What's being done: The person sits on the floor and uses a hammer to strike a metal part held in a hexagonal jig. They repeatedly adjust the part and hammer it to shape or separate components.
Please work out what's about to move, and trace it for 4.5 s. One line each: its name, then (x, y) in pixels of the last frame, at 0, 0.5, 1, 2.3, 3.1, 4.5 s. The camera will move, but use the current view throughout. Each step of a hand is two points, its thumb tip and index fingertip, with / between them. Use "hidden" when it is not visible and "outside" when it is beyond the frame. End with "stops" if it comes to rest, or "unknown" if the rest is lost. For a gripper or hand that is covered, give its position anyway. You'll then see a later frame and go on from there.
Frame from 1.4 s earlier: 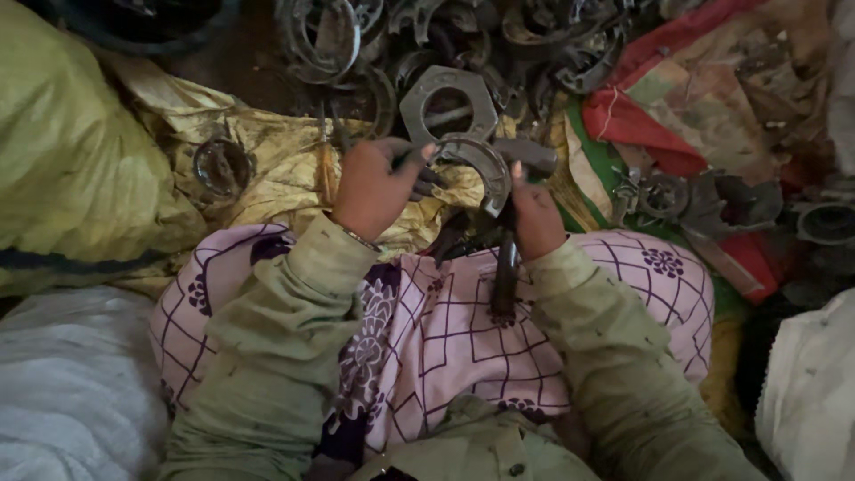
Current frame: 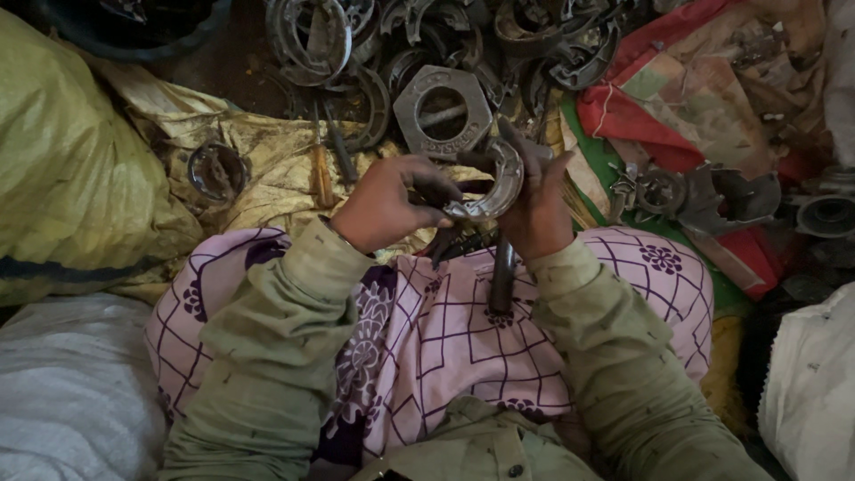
curved metal brake shoe: (505, 184) (493, 187) (483, 184) hidden hidden hidden
left hand: (447, 223)/(457, 196) (446, 223)/(458, 190) (447, 218)/(455, 188) (411, 124)/(413, 99) (424, 70)/(414, 51) (464, 98)/(456, 90)
right hand: (514, 172)/(517, 125) (578, 149)/(501, 121) (569, 151)/(515, 140) (514, 169)/(525, 140) outside outside

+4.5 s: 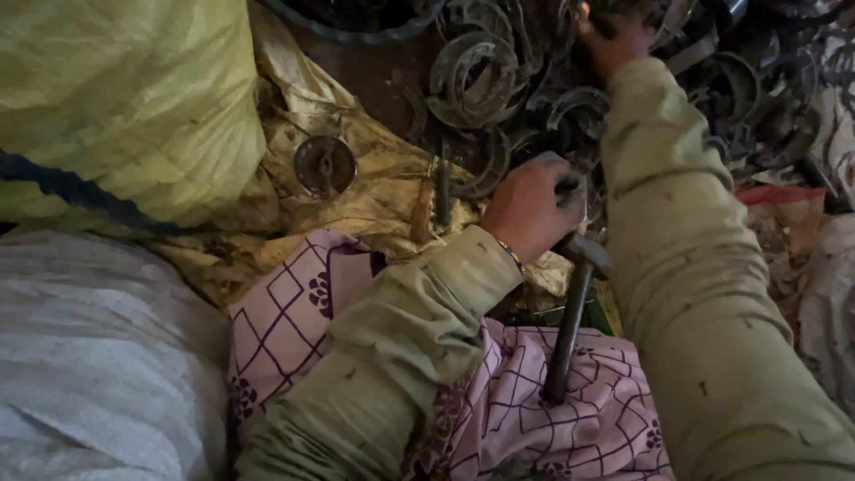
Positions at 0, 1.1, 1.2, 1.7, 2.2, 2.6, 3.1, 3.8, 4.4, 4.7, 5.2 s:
curved metal brake shoe with lining: hidden hidden hidden hidden (695, 22) (683, 179) (548, 226) (527, 229) stops
left hand: (583, 196)/(573, 184) (579, 211)/(576, 193) (582, 210)/(573, 195) (572, 228)/(565, 210) (573, 224)/(564, 210) (567, 218)/(561, 191) (525, 241)/(535, 205) (512, 245)/(502, 195) (533, 225)/(510, 226) (534, 218)/(508, 225) (532, 216)/(513, 234)

